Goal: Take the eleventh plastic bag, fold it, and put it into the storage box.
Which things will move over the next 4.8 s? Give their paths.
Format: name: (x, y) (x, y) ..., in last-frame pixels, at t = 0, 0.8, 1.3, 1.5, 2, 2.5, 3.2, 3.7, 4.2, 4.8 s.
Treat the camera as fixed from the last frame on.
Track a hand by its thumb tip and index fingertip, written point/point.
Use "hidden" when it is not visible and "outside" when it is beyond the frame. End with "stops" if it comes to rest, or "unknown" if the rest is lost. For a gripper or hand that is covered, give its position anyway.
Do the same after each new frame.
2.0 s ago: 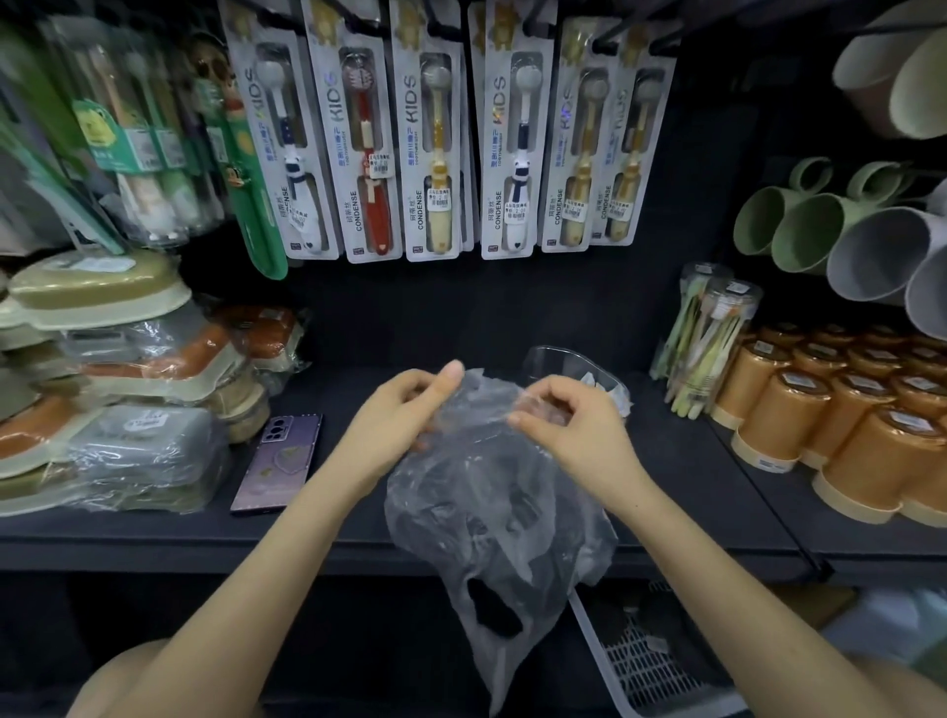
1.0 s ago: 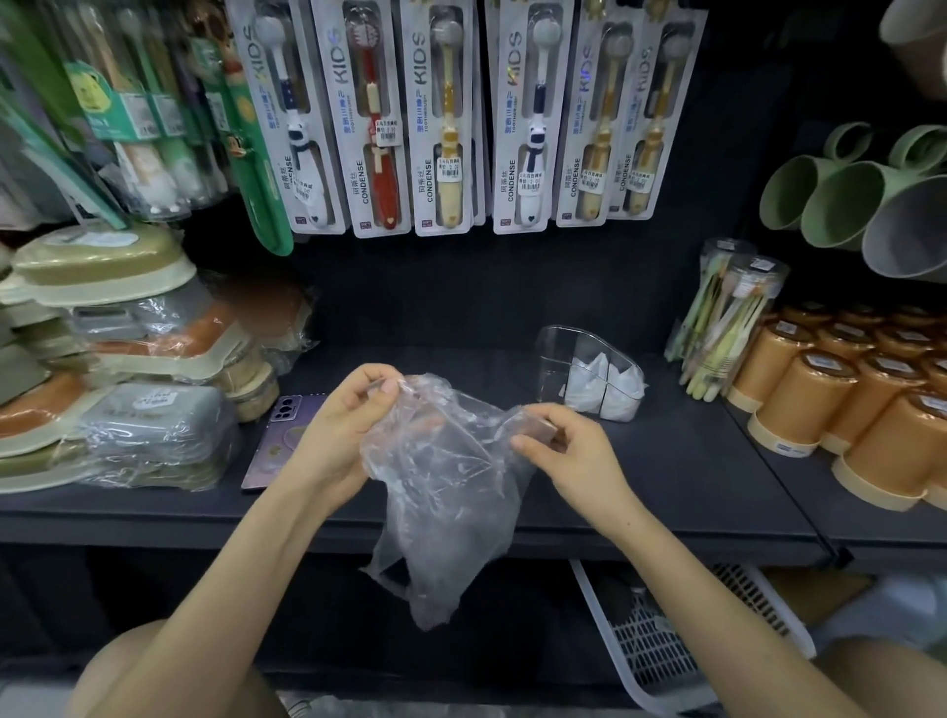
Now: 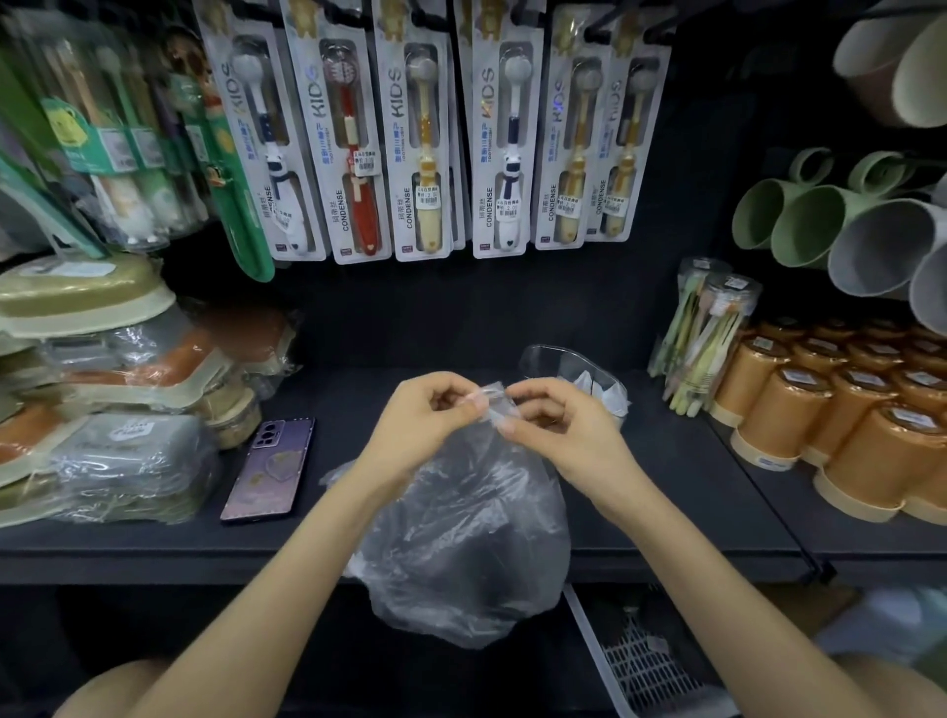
translucent plastic bag: (466, 526) (403, 505) (423, 484) (447, 463) (463, 462) (472, 461) (476, 455) stops
left hand: (487, 399)/(489, 405) (343, 368)/(345, 371) (368, 390)/(367, 406) (390, 382)/(390, 399) (375, 408)/(370, 447) (395, 466)/(391, 467) (377, 465)/(377, 477) (370, 496)/(359, 480) (374, 499)/(363, 488) (371, 517)/(356, 517)
right hand: (494, 426)/(501, 392) (518, 495)/(518, 493) (563, 433)/(560, 423) (575, 408)/(569, 403) (550, 417)/(557, 433) (550, 489)/(550, 496) (612, 491)/(603, 470) (613, 498)/(618, 484) (569, 430)/(563, 433) (405, 427)/(412, 406)

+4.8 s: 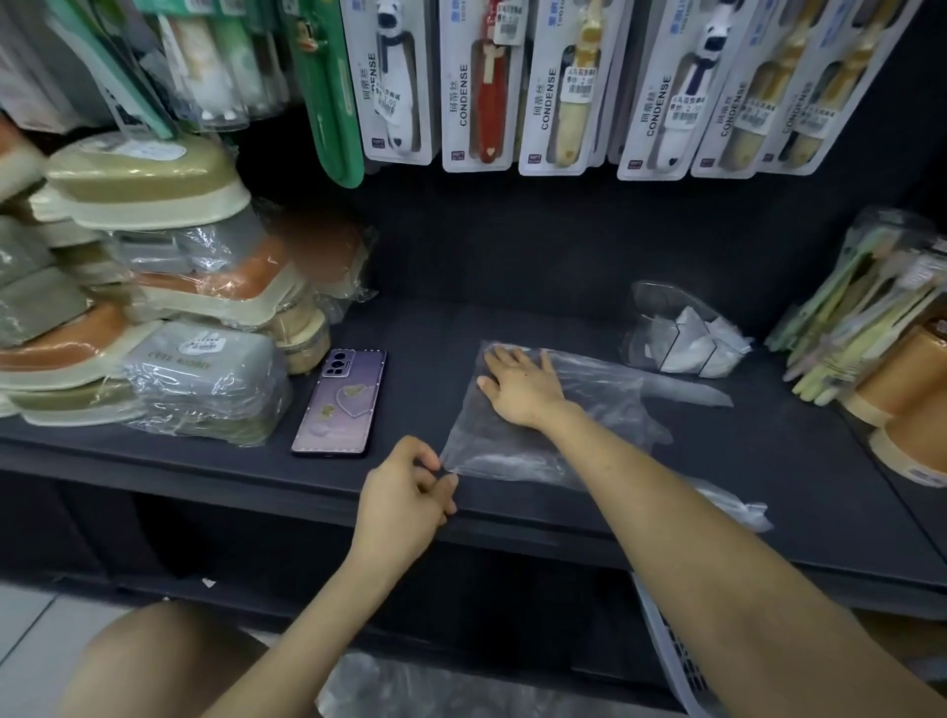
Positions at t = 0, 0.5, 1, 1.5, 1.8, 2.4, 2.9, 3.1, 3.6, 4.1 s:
translucent plastic bag: (570, 422) (549, 426) (573, 426) (574, 427) (576, 437) (569, 427) (556, 438) (543, 440) (546, 439) (571, 442)
left hand: (450, 473)/(437, 472) (478, 456)/(476, 443) (486, 430)/(475, 408) (489, 428)/(491, 396) (506, 453)/(496, 405) (535, 475)/(519, 408) (517, 378)/(509, 346) (519, 370)/(502, 338) (529, 365)/(508, 333) (530, 436)/(520, 392)
right hand: (482, 374)/(489, 351) (540, 398)/(530, 387) (742, 486)/(740, 513) (763, 521)/(773, 510) (777, 489)/(774, 510) (567, 464)/(560, 425) (597, 391)/(613, 355) (531, 370)/(550, 339) (567, 398)/(572, 365) (634, 475)/(629, 442)

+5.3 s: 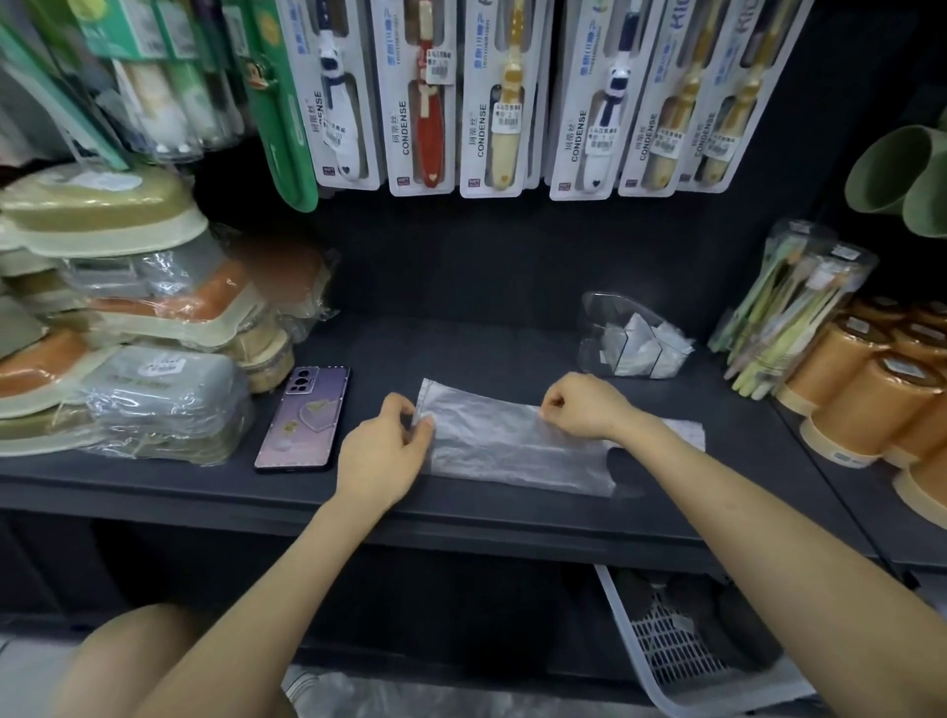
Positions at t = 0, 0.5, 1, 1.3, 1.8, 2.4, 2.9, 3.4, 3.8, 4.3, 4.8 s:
translucent plastic bag: (525, 441) (523, 444) (533, 441) (529, 438) (539, 443) (555, 454) (554, 469) (549, 461) (548, 459) (552, 460) (562, 463)
left hand: (427, 411)/(412, 414) (476, 427)/(470, 407) (482, 440)/(474, 393) (489, 443)/(473, 392) (482, 438)/(471, 394) (466, 481)/(463, 462) (452, 448)/(424, 476) (449, 430)/(440, 456) (436, 423)/(433, 418) (513, 452)/(506, 414) (515, 456)/(509, 415)
right hand: (555, 411)/(556, 431) (549, 409)/(546, 426) (549, 406)/(545, 427) (510, 422)/(519, 393) (574, 455)/(577, 417) (556, 485)/(555, 497) (569, 446)/(565, 460) (562, 434)/(564, 449) (560, 429)/(562, 443) (565, 425)/(566, 433) (608, 463)/(606, 420)

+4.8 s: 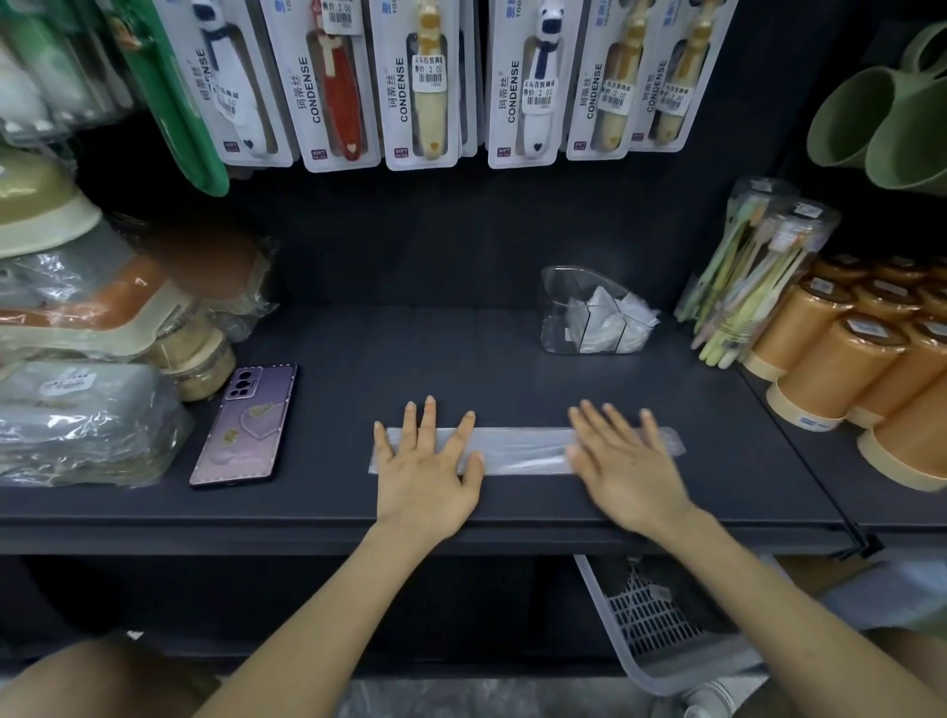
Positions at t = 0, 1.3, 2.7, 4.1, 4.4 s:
translucent plastic bag: (525, 450) (520, 450) (489, 442) (488, 473) (493, 472)
left hand: (476, 447)/(469, 403) (570, 513)/(552, 473) (492, 424)/(493, 405) (475, 498)/(482, 430) (478, 496)/(482, 430)
right hand: (570, 448)/(570, 401) (639, 479)/(641, 486) (521, 455)/(530, 464) (541, 431)/(537, 424) (515, 473)/(517, 441)

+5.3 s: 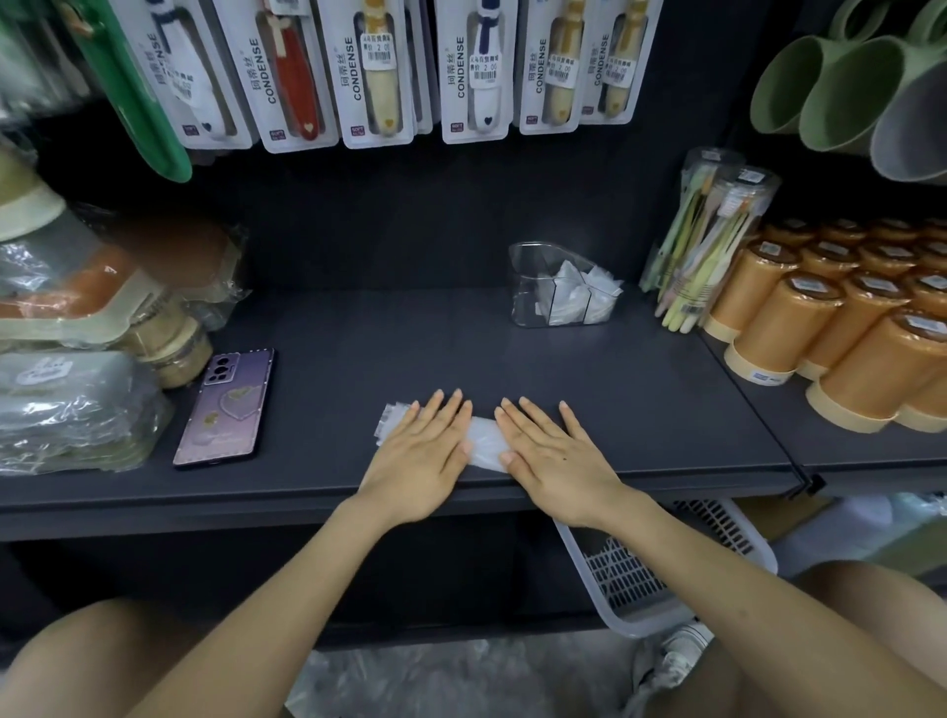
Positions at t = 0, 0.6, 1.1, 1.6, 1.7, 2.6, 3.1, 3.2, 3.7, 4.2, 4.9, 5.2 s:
translucent plastic bag: (473, 440) (469, 438) (473, 435) (490, 407) (488, 408) (490, 404) (480, 435) (478, 429) (519, 366) (595, 311) (568, 300) (553, 331)
clear plastic storage box: (562, 287) (562, 287) (562, 287) (562, 287) (562, 287) (562, 287) (562, 287) (562, 287) (562, 287) (559, 279) (557, 306) (542, 322)
left hand: (472, 440)/(468, 392) (476, 438)/(462, 391) (473, 425)/(488, 395) (489, 406)/(494, 396) (492, 404)/(497, 395) (474, 393)/(488, 376) (483, 405)/(477, 406) (480, 401)/(476, 398) (519, 374)/(511, 371) (540, 290)/(509, 273) (539, 337)/(516, 262) (529, 368)/(503, 280)
right hand: (511, 452)/(498, 400) (524, 430)/(529, 443) (515, 393)/(529, 398) (523, 345)/(521, 357) (505, 391)/(504, 395) (502, 391)/(494, 380) (506, 396)/(488, 373) (522, 389)/(496, 356) (545, 334)/(538, 337) (607, 309)/(609, 314) (577, 299)/(588, 300) (574, 318)/(577, 310)

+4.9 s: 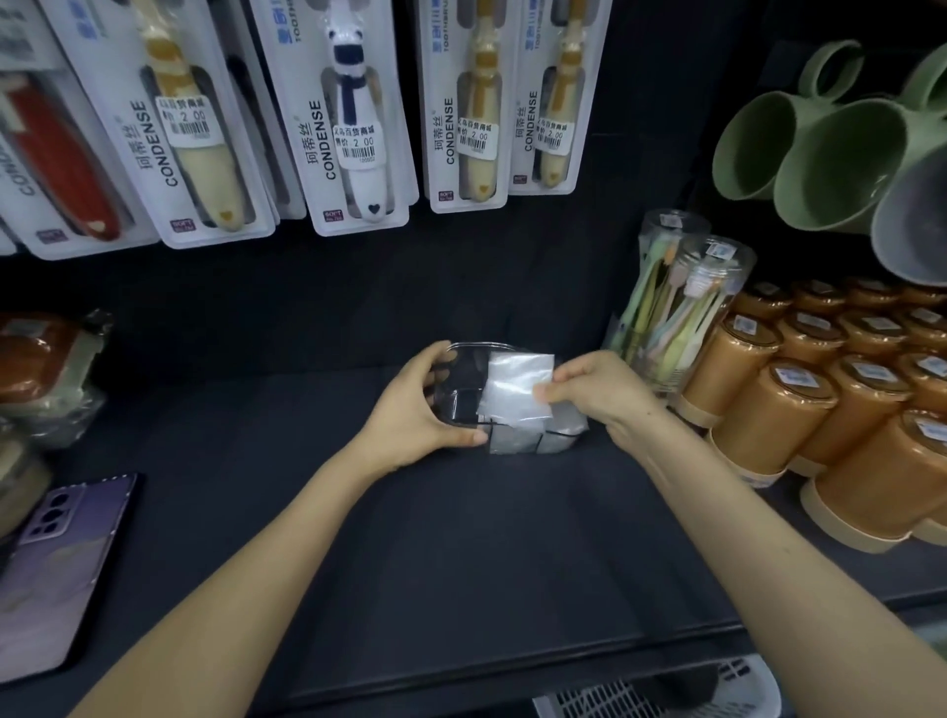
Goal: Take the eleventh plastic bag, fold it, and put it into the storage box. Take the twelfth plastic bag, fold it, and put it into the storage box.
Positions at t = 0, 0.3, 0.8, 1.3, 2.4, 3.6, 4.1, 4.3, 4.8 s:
translucent plastic bag: (516, 391) (500, 429) (495, 464) (499, 470) (505, 426) stops
clear plastic storage box: (503, 400) (480, 434) (470, 468) (475, 468) (499, 422) (506, 401) stops
left hand: (482, 441)/(452, 344) (467, 492)/(432, 377) (460, 537)/(424, 407) (462, 539)/(428, 409) (476, 464)/(438, 363) (238, 658)/(251, 605) (231, 717)/(252, 672) outside (295, 677)/(300, 699)
right hand: (526, 393)/(539, 395) (523, 418)/(527, 406) (499, 472)/(506, 460) (477, 474)/(498, 443) (541, 468)/(557, 439) outside outside outside (480, 514)/(488, 499)

